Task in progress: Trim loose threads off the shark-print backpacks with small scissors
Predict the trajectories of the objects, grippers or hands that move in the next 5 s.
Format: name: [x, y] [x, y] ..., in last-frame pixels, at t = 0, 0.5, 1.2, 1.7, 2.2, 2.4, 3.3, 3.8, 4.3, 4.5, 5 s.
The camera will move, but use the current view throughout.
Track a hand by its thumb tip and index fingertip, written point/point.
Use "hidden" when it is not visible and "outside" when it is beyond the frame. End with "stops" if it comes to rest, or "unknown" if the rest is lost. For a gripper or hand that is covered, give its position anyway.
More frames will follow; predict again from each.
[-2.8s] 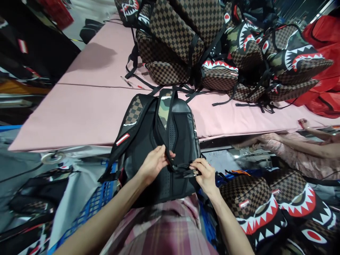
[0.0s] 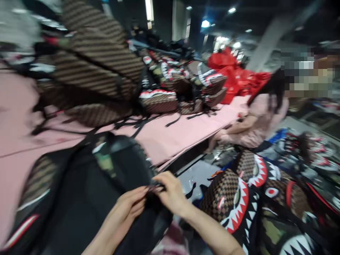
shark-print backpack with black padded back: [90, 198] [84, 212] stops
small black thread scissors: [156, 187] [167, 183] [167, 186] [165, 186] [168, 185] [168, 184] [171, 183] [170, 184] [169, 184] [164, 186] [175, 177]
left hand: [153, 194]/[148, 196] [147, 188]/[137, 199] [147, 185]/[136, 196] [148, 185]/[138, 194] [148, 185]/[138, 195] [148, 184]/[139, 194] [149, 185]/[139, 195] [154, 190]/[148, 201] [156, 193]/[156, 198] [156, 193]/[158, 195] [153, 195]/[146, 206]
right hand: [154, 190]/[148, 185] [161, 184]/[160, 182] [168, 188]/[166, 184] [167, 188]/[165, 183] [167, 187]/[166, 183] [167, 187]/[166, 184] [167, 188]/[167, 183] [169, 187]/[168, 184] [168, 187]/[165, 182] [166, 189]/[163, 185] [170, 181]/[169, 179]

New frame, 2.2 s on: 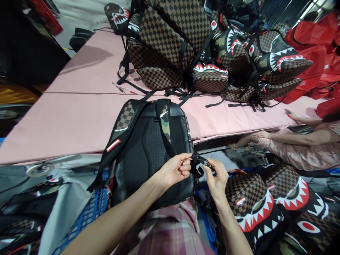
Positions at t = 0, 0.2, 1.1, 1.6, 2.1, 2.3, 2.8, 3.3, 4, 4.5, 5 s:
small black thread scissors: [207, 164] [207, 164] [209, 164] [208, 164] [210, 164] [206, 164] [215, 161] [198, 163] [200, 177] [224, 199] [219, 162]
left hand: [191, 155]/[184, 160] [191, 155]/[184, 160] [191, 156]/[184, 160] [198, 164]/[191, 169] [198, 166]/[197, 170] [199, 166]/[199, 168] [197, 167]/[189, 172] [159, 152]/[163, 152] [177, 161]/[182, 160] [181, 149]/[186, 145] [199, 176]/[201, 178]
right hand: [206, 165]/[205, 161] [206, 165]/[205, 162] [205, 166]/[205, 161] [207, 167]/[206, 163] [208, 166]/[207, 161] [206, 167]/[204, 163] [209, 162]/[208, 159] [189, 166]/[187, 162] [192, 177]/[193, 171] [217, 197]/[213, 204] [212, 165]/[207, 165]

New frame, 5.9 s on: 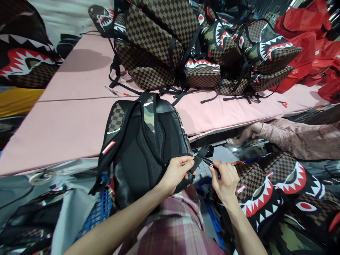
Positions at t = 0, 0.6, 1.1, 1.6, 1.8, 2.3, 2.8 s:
small black thread scissors: [211, 164] [209, 169] [209, 156] [211, 161] [206, 161] [208, 161] [217, 142]
left hand: [197, 162]/[199, 164] [197, 163]/[197, 167] [199, 160]/[197, 161] [199, 159]/[198, 161] [200, 161]/[199, 162] [200, 161]/[199, 163] [168, 143]/[171, 146]
right hand: [211, 167]/[212, 164] [208, 167]/[207, 158] [201, 160]/[202, 160] [209, 162]/[207, 161] [209, 164]/[207, 161] [208, 164]/[206, 162] [214, 143]/[214, 140]

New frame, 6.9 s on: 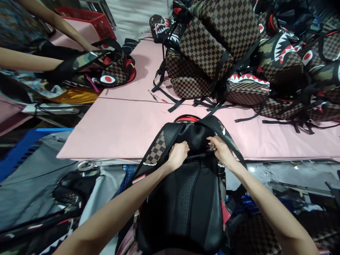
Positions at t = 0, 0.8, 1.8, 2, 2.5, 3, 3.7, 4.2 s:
shark-print backpack with black padded back: [183, 184] [182, 186] [190, 190] [186, 187] stops
small black thread scissors: [212, 146] hidden [195, 178] [191, 175] [194, 173] [194, 159] hidden hidden
left hand: [187, 149]/[188, 151] [196, 168]/[194, 175] [186, 190]/[188, 192] [183, 185]/[186, 187] [183, 182]/[187, 184] [185, 180]/[185, 183] [188, 163]/[188, 165] [187, 160]/[188, 164]
right hand: [213, 147]/[204, 141] [200, 146]/[201, 145] [204, 178]/[203, 176] [197, 174]/[197, 173] [200, 166]/[201, 167] [196, 159]/[197, 162] [200, 162]/[201, 163] [197, 164]/[197, 167]

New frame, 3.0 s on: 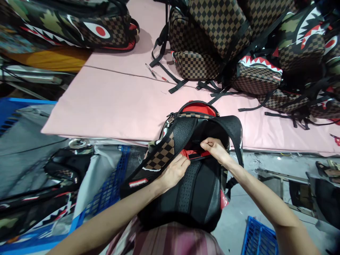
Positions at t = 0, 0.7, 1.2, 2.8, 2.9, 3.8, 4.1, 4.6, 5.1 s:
shark-print backpack with black padded back: [189, 169] [189, 170] [188, 169] [184, 169] [184, 169] [183, 167] [189, 167] [204, 170] [210, 172]
small black thread scissors: [198, 145] hidden hidden [255, 244] [248, 241] [234, 202] [241, 199] [198, 249] [194, 240]
left hand: [188, 164]/[188, 167] [191, 148]/[190, 151] [190, 146]/[190, 149] outside/[207, 247] unknown
right hand: [200, 145]/[200, 148] [203, 148]/[204, 150] [200, 150]/[200, 153] [253, 233]/[242, 225] [247, 229]/[236, 222] [228, 192]/[230, 202] [233, 192]/[234, 199] [189, 239]/[202, 221] [195, 234]/[191, 227]

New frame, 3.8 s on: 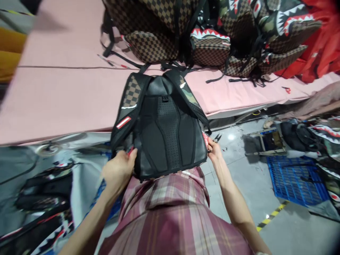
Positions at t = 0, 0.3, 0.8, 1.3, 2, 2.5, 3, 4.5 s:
shark-print backpack with black padded back: [165, 126] [169, 123] [179, 116] [184, 117] [175, 117] [174, 118] [173, 115] [165, 127]
small black thread scissors: [215, 142] [218, 137] [190, 172] [186, 167] [222, 151] [221, 151] [219, 152] [150, 121]
left hand: [140, 153]/[131, 162] [130, 144]/[127, 154] [154, 138]/[152, 145] unknown
right hand: [209, 137]/[213, 145] [211, 133]/[214, 141] [182, 169]/[189, 154] [184, 161]/[182, 161] [214, 150]/[214, 152] [212, 149]/[213, 152] [209, 150]/[210, 155] [152, 122]/[152, 119]

